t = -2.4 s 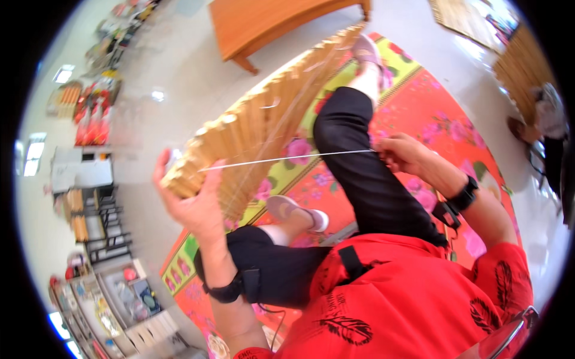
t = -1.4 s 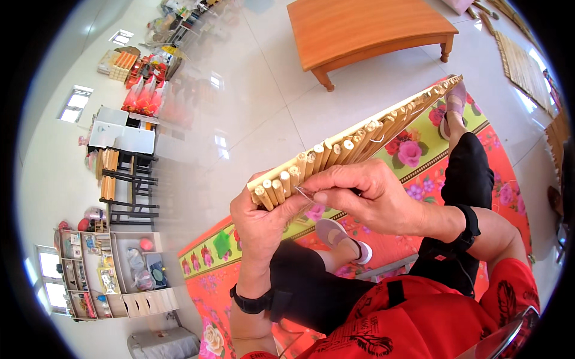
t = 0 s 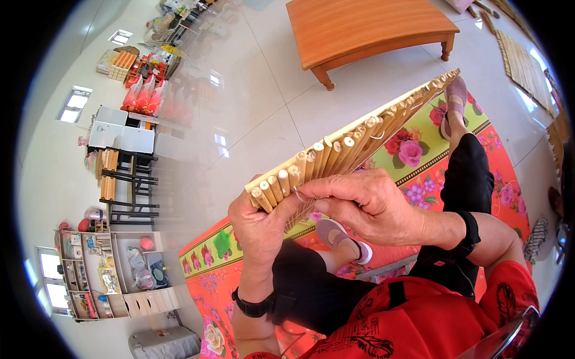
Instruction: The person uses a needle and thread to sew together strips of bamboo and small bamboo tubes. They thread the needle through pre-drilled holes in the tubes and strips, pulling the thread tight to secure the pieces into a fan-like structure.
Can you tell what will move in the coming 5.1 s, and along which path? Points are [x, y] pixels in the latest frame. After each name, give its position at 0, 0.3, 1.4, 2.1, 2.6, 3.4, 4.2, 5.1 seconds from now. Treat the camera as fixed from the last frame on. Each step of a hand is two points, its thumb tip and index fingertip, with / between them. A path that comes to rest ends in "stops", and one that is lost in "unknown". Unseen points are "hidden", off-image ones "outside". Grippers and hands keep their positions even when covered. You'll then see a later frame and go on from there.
bamboo stick panel: [341, 157] [342, 157] [408, 191] [403, 200] [404, 199] [401, 200] [402, 201] [403, 205]
left hand: [300, 192]/[285, 178] [299, 189]/[286, 177] [389, 253]/[395, 228] [408, 280]/[412, 278] [405, 283]/[413, 285] [415, 285]/[415, 285] [415, 283]/[415, 283] [412, 280]/[414, 282]
right hand: [321, 206]/[306, 192] [321, 207]/[307, 191] [427, 256]/[416, 250] [440, 265]/[429, 261] [441, 265]/[428, 255] [450, 256]/[433, 253] [444, 260]/[430, 245] [438, 264]/[427, 248]

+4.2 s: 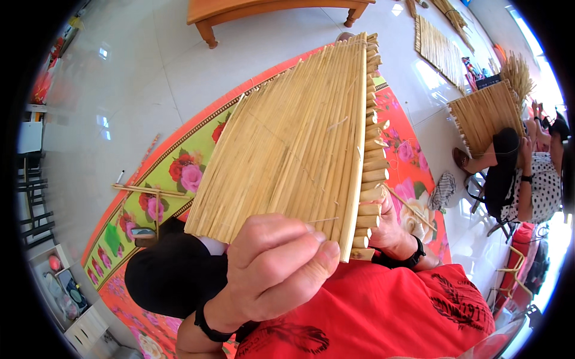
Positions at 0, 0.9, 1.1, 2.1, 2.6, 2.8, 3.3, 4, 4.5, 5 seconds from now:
bamboo stick panel: [292, 148] [294, 152] [298, 150] [224, 74] [213, 76] [216, 75] [220, 74] [286, 139] [293, 144] [291, 144]
needle with white thread: hidden hidden hidden [182, 127] [168, 131] [171, 132] [171, 130] [350, 252] hidden hidden
left hand: [329, 249]/[333, 250] [325, 247]/[331, 249] [316, 241]/[313, 241] [154, 148]/[119, 129] [147, 151]/[114, 130] [149, 149]/[115, 131] [151, 149]/[118, 130] [286, 242]/[289, 236] [318, 248]/[322, 254] [318, 248]/[318, 249]
right hand: [358, 216]/[336, 201] [352, 222]/[334, 204] [337, 220]/[328, 217] [229, 132]/[195, 116] [224, 142]/[176, 122] [221, 148]/[182, 123] [218, 145]/[180, 120] [318, 219]/[305, 215] [343, 221]/[324, 206] [339, 213]/[316, 211]

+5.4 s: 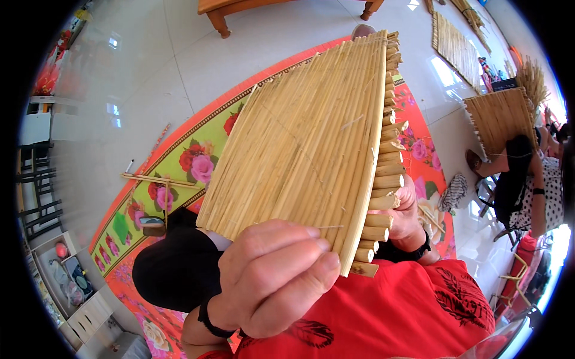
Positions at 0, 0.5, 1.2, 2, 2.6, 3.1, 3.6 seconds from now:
bamboo stick panel: [305, 145] [308, 144] [308, 145] [318, 144] [249, 172] [184, 221] [185, 225]
needle with white thread: hidden hidden hidden hidden [234, 207] [180, 250] hidden
left hand: [333, 259]/[330, 261] [335, 259]/[330, 261] [337, 253]/[336, 258] [319, 241]/[329, 246] [206, 214]/[170, 207] [177, 237]/[134, 211] [191, 240]/[150, 214]
right hand: [362, 211]/[347, 206] [360, 217]/[344, 209] [355, 223]/[352, 207] [352, 221]/[366, 215] [427, 195]/[418, 147] [153, 210]/[158, 192] [137, 198]/[160, 189]

